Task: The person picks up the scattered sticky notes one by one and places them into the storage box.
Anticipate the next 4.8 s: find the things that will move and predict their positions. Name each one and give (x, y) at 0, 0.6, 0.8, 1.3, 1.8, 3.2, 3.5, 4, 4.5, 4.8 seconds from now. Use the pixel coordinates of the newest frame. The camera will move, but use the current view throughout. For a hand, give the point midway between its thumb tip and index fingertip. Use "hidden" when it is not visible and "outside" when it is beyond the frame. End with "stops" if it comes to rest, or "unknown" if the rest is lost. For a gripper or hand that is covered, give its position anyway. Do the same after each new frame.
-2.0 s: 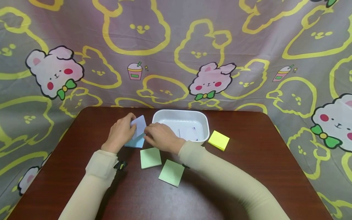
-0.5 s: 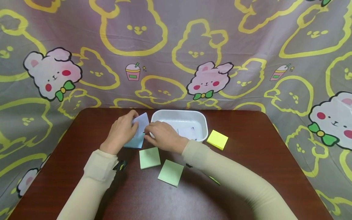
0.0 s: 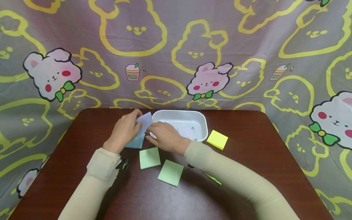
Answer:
lavender sticky note pad: (144, 123) (149, 123) (151, 123) (154, 122) (159, 122) (165, 126) (166, 127) (168, 129) stops
left hand: (140, 119) (146, 119) (148, 120) (151, 119) (156, 118) (162, 121) (164, 122) (165, 123) stops
right hand: (146, 136) (151, 134) (153, 135) (159, 133) (163, 132) (170, 133) stops

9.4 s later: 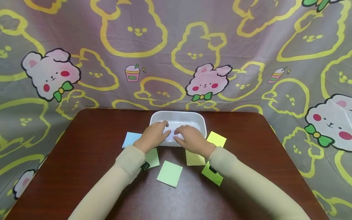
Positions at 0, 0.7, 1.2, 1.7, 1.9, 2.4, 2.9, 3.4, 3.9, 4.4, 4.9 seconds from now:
left hand: (169, 129) (168, 131) (170, 134) (172, 136) (173, 137) (176, 138) (177, 139) (179, 140) (181, 140) (184, 140) (187, 141)
right hand: (174, 136) (175, 139) (177, 140) (179, 142) (179, 142) (182, 142) (183, 142) (185, 143) (189, 142) (193, 140) (199, 140)

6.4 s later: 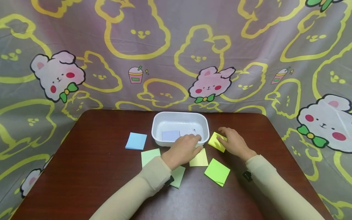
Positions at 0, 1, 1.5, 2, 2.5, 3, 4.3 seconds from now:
bright yellow sticky note pad: (218, 142) (218, 142) (218, 141) (219, 142) (219, 141) (221, 140) (221, 132)
left hand: (202, 144) (205, 146) (207, 148) (207, 149) (208, 149) (211, 147) (213, 141)
right hand: (218, 134) (219, 139) (219, 138) (222, 135) (221, 134) (222, 133) (222, 124)

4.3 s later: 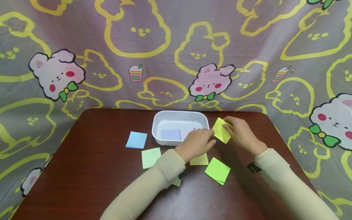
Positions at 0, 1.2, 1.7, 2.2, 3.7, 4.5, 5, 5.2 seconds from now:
bright yellow sticky note pad: (222, 130) (216, 126) (211, 126) (206, 126) (197, 126) (193, 130) (191, 131) (191, 131)
left hand: (214, 139) (208, 133) (204, 132) (200, 131) (191, 129) (186, 129) stops
right hand: (223, 123) (216, 119) (211, 120) (207, 120) (198, 119) (193, 123) (190, 126) (189, 126)

